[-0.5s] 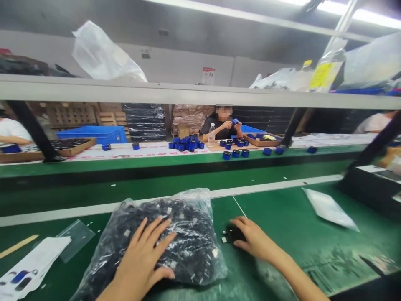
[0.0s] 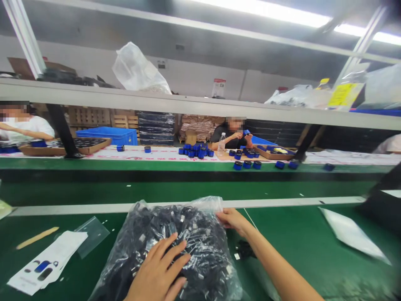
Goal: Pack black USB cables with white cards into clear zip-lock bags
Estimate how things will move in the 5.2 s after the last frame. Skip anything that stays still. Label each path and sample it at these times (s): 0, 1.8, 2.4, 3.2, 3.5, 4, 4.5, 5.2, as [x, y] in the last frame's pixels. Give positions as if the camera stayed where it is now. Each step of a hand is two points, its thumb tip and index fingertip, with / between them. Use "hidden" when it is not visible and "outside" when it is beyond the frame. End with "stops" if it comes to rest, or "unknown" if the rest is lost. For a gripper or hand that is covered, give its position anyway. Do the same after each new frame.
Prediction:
large clear plastic bag: [172, 249] [197, 241] [177, 260] [166, 255] [163, 256] [163, 253] [167, 249] [179, 254]
pile of black USB cables: [172, 251] [197, 244] [179, 264] [167, 257] [164, 259] [166, 253] [170, 251] [179, 256]
left hand: [178, 269]/[190, 255] [209, 219]/[206, 221] [213, 222]/[210, 215] [238, 251]/[228, 240] [233, 263]/[228, 264] [232, 296]/[220, 273] outside [213, 225]/[208, 221]
right hand: [214, 211]/[214, 210] [205, 229]/[213, 219] [207, 215]/[210, 214] [224, 216]/[226, 212] [220, 211]/[223, 208] [222, 219]/[224, 215] [227, 225]/[229, 221] [225, 218]/[226, 211]

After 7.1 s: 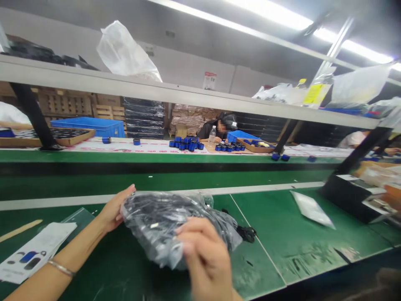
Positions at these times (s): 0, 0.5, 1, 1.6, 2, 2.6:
large clear plastic bag: [175, 224] [231, 183] [211, 180] [214, 169] [211, 170] [216, 162]
pile of black USB cables: [179, 226] [231, 196] [212, 199] [215, 185] [211, 185] [207, 191]
left hand: [137, 185]/[133, 201] [170, 124]/[168, 138] unknown
right hand: [184, 242]/[173, 247] [298, 126]/[274, 139] [255, 127]/[249, 133] [256, 113]/[249, 120] [247, 117]/[243, 130] [277, 100]/[268, 108]

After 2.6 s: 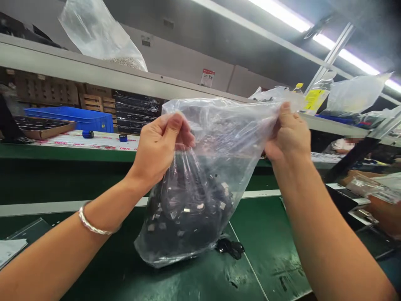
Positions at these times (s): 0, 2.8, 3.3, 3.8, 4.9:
large clear plastic bag: [200, 176] [136, 209] [145, 210] [137, 209] [131, 206]
pile of black USB cables: [187, 213] [180, 252] [193, 244] [194, 251] [176, 250]
left hand: [175, 122]/[186, 137] [132, 205]/[134, 204] [141, 209]/[143, 207] [121, 198]/[132, 200] unknown
right hand: [277, 104]/[266, 113] [180, 297]/[209, 246] [207, 263]/[227, 230] [170, 196]/[177, 179] [131, 192]/[150, 167]

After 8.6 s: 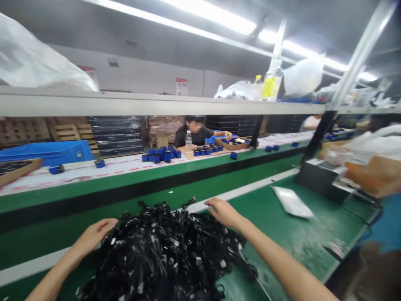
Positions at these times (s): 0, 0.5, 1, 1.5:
pile of black USB cables: [166, 255] [168, 239] [167, 239] [188, 240]
coiled black USB cable: hidden [187, 195] [172, 199] hidden
left hand: [119, 217]/[118, 222] [146, 204]/[146, 199] [166, 203]/[171, 200] [189, 212]/[191, 209]
right hand: [206, 210]/[205, 207] [185, 202]/[186, 199] [167, 205]/[168, 205] [198, 212]/[202, 214]

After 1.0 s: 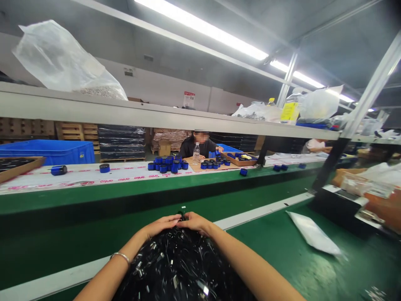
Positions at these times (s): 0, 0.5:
pile of black USB cables: [179, 268] [202, 272]
left hand: [179, 223]/[183, 218] [205, 236]/[206, 232]
right hand: [177, 224]/[178, 223] [213, 236]/[216, 238]

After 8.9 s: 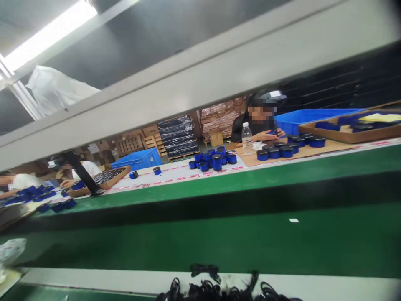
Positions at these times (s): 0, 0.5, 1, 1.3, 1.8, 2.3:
pile of black USB cables: [222, 291] [222, 291] outside outside outside outside
small clear zip-lock bag: hidden outside outside outside outside [142, 297]

